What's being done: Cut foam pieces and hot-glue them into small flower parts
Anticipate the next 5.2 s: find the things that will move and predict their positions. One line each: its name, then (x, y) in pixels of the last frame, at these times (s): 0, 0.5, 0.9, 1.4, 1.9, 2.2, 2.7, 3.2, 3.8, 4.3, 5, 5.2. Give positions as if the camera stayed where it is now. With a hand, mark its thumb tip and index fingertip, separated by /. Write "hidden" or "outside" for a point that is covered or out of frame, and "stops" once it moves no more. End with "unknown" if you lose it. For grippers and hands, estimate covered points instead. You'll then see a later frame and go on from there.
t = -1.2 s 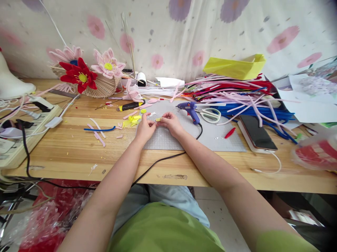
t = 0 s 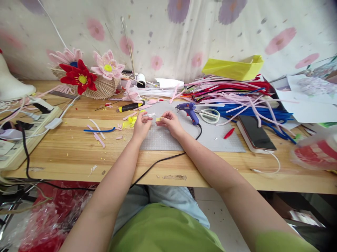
right hand: (159, 118)/(164, 116) (158, 120)/(162, 117) (158, 121)/(161, 118) (155, 121)/(160, 118) (155, 120)/(160, 118) (156, 120)/(161, 117) (156, 121)/(161, 117) (155, 122)/(160, 118) (152, 125)/(157, 117) (153, 122)/(158, 117) stops

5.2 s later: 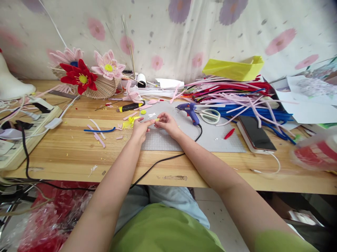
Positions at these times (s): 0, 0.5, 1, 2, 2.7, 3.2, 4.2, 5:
small yellow and white foam flower part: (157, 120) (157, 120) (157, 121) (156, 123) (154, 122) (155, 121) (151, 120) (149, 120)
blue hot glue gun: (190, 110) (190, 110) (190, 110) (190, 110) (190, 110) (190, 110) (189, 110) (171, 117)
right hand: (154, 122)/(159, 118) (152, 125)/(156, 118) (154, 125)/(159, 119) (155, 123)/(159, 117) (153, 125)/(157, 118) (154, 124)/(159, 117) (191, 116)/(200, 117) (165, 125)/(173, 126)

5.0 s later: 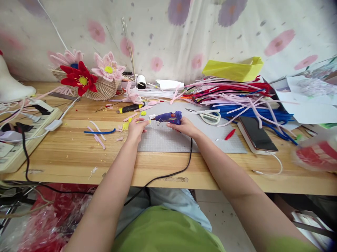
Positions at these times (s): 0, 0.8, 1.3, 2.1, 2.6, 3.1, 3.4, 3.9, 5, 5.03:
small yellow and white foam flower part: (150, 121) (149, 120) (149, 120) (149, 121) (149, 121) (150, 119) (157, 124) stops
blue hot glue gun: (171, 118) (170, 119) (169, 119) (181, 110) (187, 110) stops
left hand: (150, 121)/(144, 120) (150, 122)/(145, 120) (151, 121)/(144, 120) (152, 121)/(142, 118) (151, 121)/(140, 118) (152, 120)/(142, 118) (157, 123)/(148, 120) (158, 124)/(150, 121) (162, 122)/(148, 118) (162, 122)/(148, 118)
right hand: (166, 126)/(173, 128) (165, 127)/(168, 127) (165, 127)/(169, 128) (174, 116)/(178, 119) (181, 115)/(186, 118) (186, 122)/(196, 118) (160, 127)/(164, 121) (156, 127)/(161, 123) stops

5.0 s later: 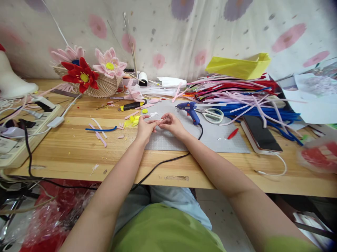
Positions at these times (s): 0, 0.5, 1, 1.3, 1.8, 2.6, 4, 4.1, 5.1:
small yellow and white foam flower part: (158, 122) (159, 121) (155, 119) (160, 119) (155, 116) hidden hidden hidden (159, 120)
left hand: (163, 119)/(150, 116) (162, 120)/(152, 115) (157, 119)/(146, 110) (161, 123)/(158, 107) (156, 118)/(154, 111) (163, 123)/(159, 117) (135, 113)/(133, 113) (137, 112)/(134, 111) (158, 125)/(160, 116)
right hand: (158, 125)/(162, 119) (158, 125)/(163, 119) (187, 121)/(186, 120) (197, 115)/(201, 118) (194, 111)/(199, 115) (200, 109)/(201, 116) (163, 125)/(164, 125) (164, 125)/(164, 125) (169, 121)/(169, 121)

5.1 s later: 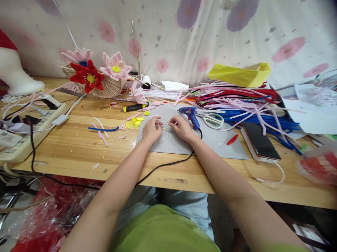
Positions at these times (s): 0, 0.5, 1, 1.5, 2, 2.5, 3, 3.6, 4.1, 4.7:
left hand: (159, 127)/(162, 119) (158, 130)/(162, 122) (162, 127)/(165, 122) (161, 126)/(159, 121) (159, 127)/(160, 118) (161, 126)/(160, 118) (158, 122)/(154, 115) (162, 126)/(159, 115) stops
right hand: (171, 124)/(170, 124) (168, 128)/(166, 127) (168, 127)/(166, 126) (164, 127)/(162, 123) (164, 125)/(163, 127) (164, 126)/(163, 124) (170, 119)/(170, 120) (165, 125)/(163, 122) (163, 124)/(164, 126) (164, 123)/(165, 125)

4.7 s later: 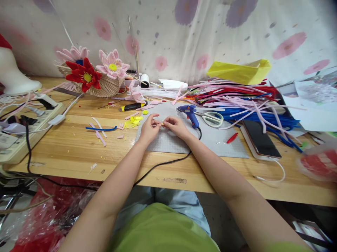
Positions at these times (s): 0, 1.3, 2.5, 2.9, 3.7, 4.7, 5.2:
small yellow and white foam flower part: (162, 124) (155, 123) (157, 127) (157, 124) (155, 120) stops
white-handled scissors: (208, 118) (224, 128) (177, 129) (178, 122) (163, 124) stops
left hand: (161, 124)/(160, 116) (154, 124)/(148, 111) (155, 128)/(156, 114) (157, 124)/(152, 113) (155, 121)/(149, 114) stops
right hand: (162, 122)/(163, 125) (221, 135)/(227, 132) (179, 133)/(184, 129) (179, 128)/(184, 124) (161, 131)/(167, 126) unknown

